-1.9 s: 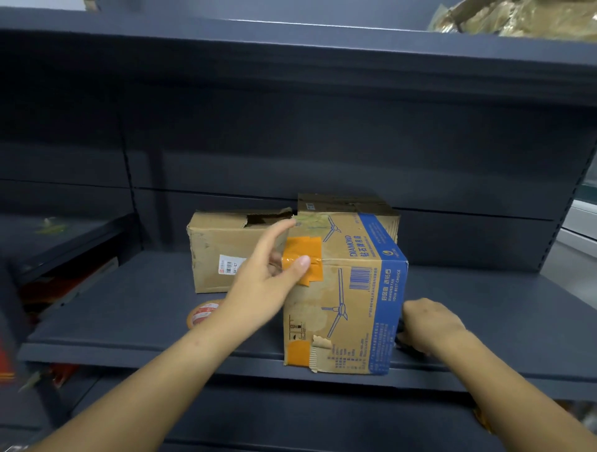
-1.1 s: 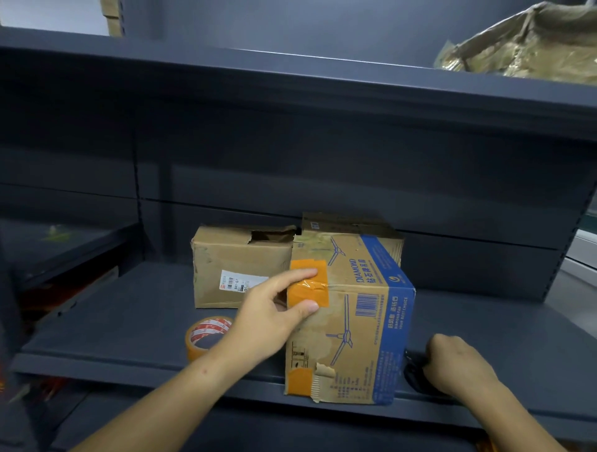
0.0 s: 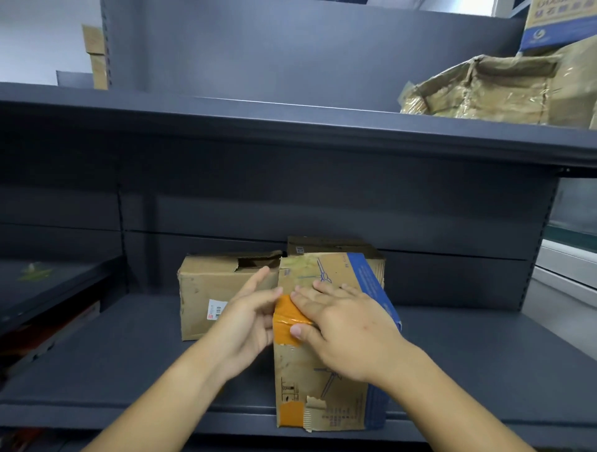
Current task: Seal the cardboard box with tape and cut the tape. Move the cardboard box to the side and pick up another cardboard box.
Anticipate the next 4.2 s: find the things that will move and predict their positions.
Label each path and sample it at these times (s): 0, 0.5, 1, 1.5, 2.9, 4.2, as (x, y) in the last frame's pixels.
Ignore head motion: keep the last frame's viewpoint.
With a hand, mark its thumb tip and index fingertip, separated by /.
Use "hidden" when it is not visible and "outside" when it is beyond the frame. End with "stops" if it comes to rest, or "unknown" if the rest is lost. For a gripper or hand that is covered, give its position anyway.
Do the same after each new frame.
blue and brown Diamond cardboard box: (331, 340) (350, 338) (356, 353) (343, 352) (322, 386) (125, 375)
left hand: (287, 298)/(275, 265) (301, 302)/(307, 272) (308, 346)/(312, 311) (298, 384)/(313, 350) (266, 372)/(238, 329) (23, 449)/(31, 405)
right hand: (291, 323)/(289, 284) (380, 283)/(376, 262) (400, 323)/(409, 282) (397, 326)/(393, 301) (380, 436)/(397, 381) (208, 410)/(213, 364)

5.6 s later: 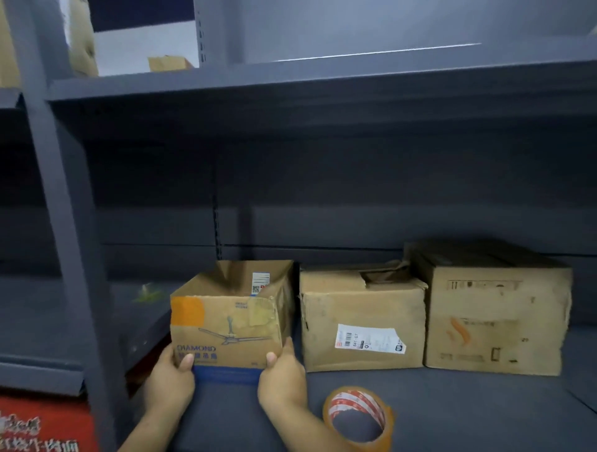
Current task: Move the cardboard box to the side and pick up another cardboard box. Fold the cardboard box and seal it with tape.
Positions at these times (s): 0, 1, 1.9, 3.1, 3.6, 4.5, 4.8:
blue and brown Diamond cardboard box: (231, 324) (238, 311) stops
torn cardboard box with white label: (362, 319) (362, 319) (365, 316) (426, 323) (507, 383) outside outside
left hand: (186, 354)/(185, 344) (222, 368)/(208, 338) (319, 352)/(299, 336) (337, 347)/(317, 313) outside (561, 440)/outside (594, 364)/(596, 336)
right hand: (279, 349)/(296, 327) (316, 351)/(323, 333) (409, 349)/(416, 327) (485, 358)/(484, 336) outside outside outside

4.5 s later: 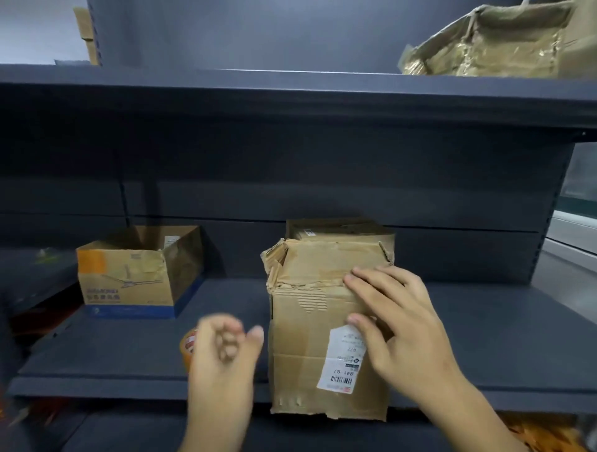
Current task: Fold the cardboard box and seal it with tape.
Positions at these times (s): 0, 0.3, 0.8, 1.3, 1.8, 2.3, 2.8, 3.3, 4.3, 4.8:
torn cardboard box with white label: (328, 326) (327, 323) (321, 323) (326, 291) (328, 311) (325, 311) stops
orange tape roll: (189, 347) (189, 347) (189, 347) (189, 347) (189, 347) (189, 347) (189, 347) (189, 347) (207, 344) (217, 342)
left hand: (261, 326)/(249, 331) (286, 282)/(288, 266) (288, 320)/(290, 279) (310, 341)/(309, 280) (313, 323)/(310, 265) (305, 322)/(302, 281) (302, 298)/(293, 259) (300, 282)/(295, 255) (235, 336)/(233, 343) (203, 316)/(211, 323)
right hand: (354, 313)/(348, 277) (354, 322)/(349, 285) (350, 342)/(346, 307) (355, 317)/(357, 285) (362, 309)/(365, 279) (352, 310)/(352, 279) (349, 286)/(344, 266) (347, 273)/(341, 259) (347, 276)/(340, 259) (346, 274)/(352, 249)

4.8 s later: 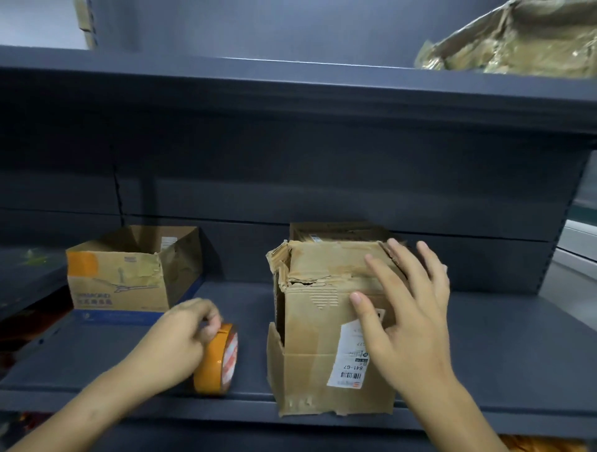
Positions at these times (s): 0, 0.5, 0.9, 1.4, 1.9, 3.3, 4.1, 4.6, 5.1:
torn cardboard box with white label: (334, 326) (347, 327) (347, 327) (347, 327) (347, 327) (346, 321) (343, 310) (335, 312) (331, 313)
orange tape roll: (216, 359) (247, 400) (305, 390) (340, 378) (340, 366) (336, 373) (345, 365) (340, 356) (342, 363)
left hand: (201, 329)/(211, 338) (248, 327)/(258, 328) (292, 285)/(302, 302) (314, 246)/(327, 249) (312, 246)/(326, 248) (327, 293)/(323, 253) (328, 290)/(337, 266) (328, 300)/(324, 253) (319, 292)/(316, 247)
right hand: (363, 290)/(368, 261) (248, 425)/(251, 415) (274, 380)/(270, 400) (333, 347)/(321, 373) (334, 324)/(324, 353) (332, 341)/(317, 352) (339, 346)/(328, 344) (334, 352)/(332, 338) (336, 346)/(333, 337)

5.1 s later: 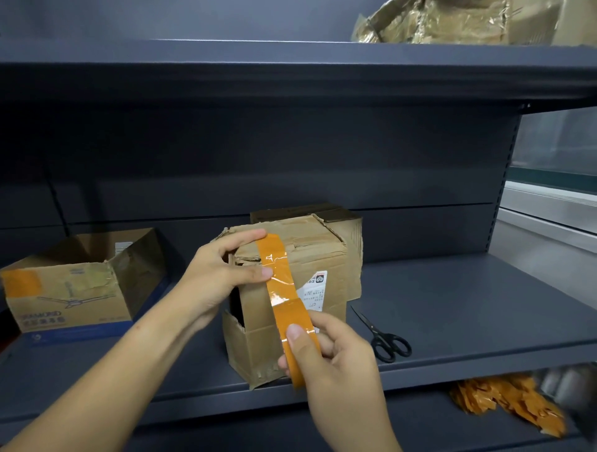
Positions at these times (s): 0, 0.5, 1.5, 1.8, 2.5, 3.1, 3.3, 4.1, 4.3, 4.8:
orange tape roll: (298, 342) (301, 350) (281, 345) (278, 348) (274, 346) (274, 351) (276, 352) (275, 354) (274, 355) (271, 360)
black-handled scissors: (383, 338) (383, 338) (380, 337) (379, 338) (380, 334) (389, 307) (363, 293) (322, 282) (321, 282) (323, 287)
left hand: (272, 278)/(268, 234) (279, 315)/(262, 299) (280, 305)/(280, 292) (272, 302)/(271, 292) (260, 294)/(263, 290) (253, 292)/(263, 297) (257, 294)/(266, 295) (250, 294)/(258, 293) (251, 292)/(258, 294) (248, 291)/(258, 302)
right hand: (291, 327)/(288, 319) (293, 348)/(293, 326) (377, 344)/(398, 343) (378, 344)/(398, 348) (380, 349)/(391, 350) (403, 343)/(398, 323) (375, 323)/(379, 306) (334, 300)/(341, 297) (332, 302)/(338, 297) (337, 310)/(340, 298)

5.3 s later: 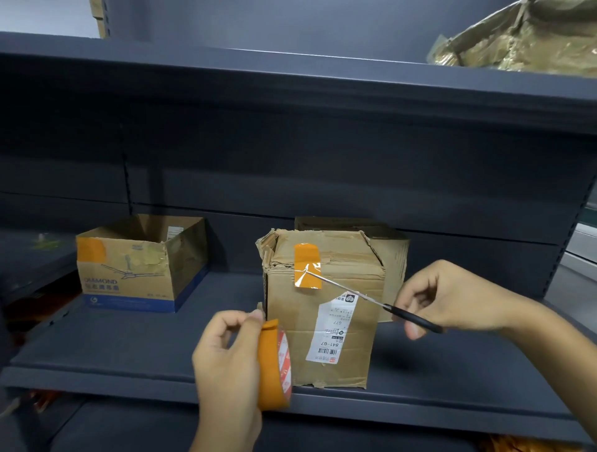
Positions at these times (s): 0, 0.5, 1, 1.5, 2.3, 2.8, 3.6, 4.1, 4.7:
orange tape roll: (274, 367) (202, 360) (213, 328) (222, 334) (236, 343) (209, 353) stops
black-handled scissors: (390, 308) (450, 290) (411, 354) (405, 356) (399, 361) (403, 369) (403, 369) (403, 369) hidden
left hand: (254, 308)/(256, 319) (185, 310)/(184, 306) (219, 315)/(222, 316) (243, 330)/(243, 333) (239, 322)/(242, 304) (285, 244)/(293, 227) (316, 276)/(317, 247) (304, 271)/(314, 251) (309, 275)/(315, 247)
right hand: (401, 343)/(394, 326) (444, 316)/(443, 308) (406, 363)/(435, 373) (404, 361)/(425, 368) (404, 368)/(418, 360) (382, 246)/(368, 232) (331, 272)/(325, 251) (317, 274)/(314, 261) (316, 278)/(315, 266)

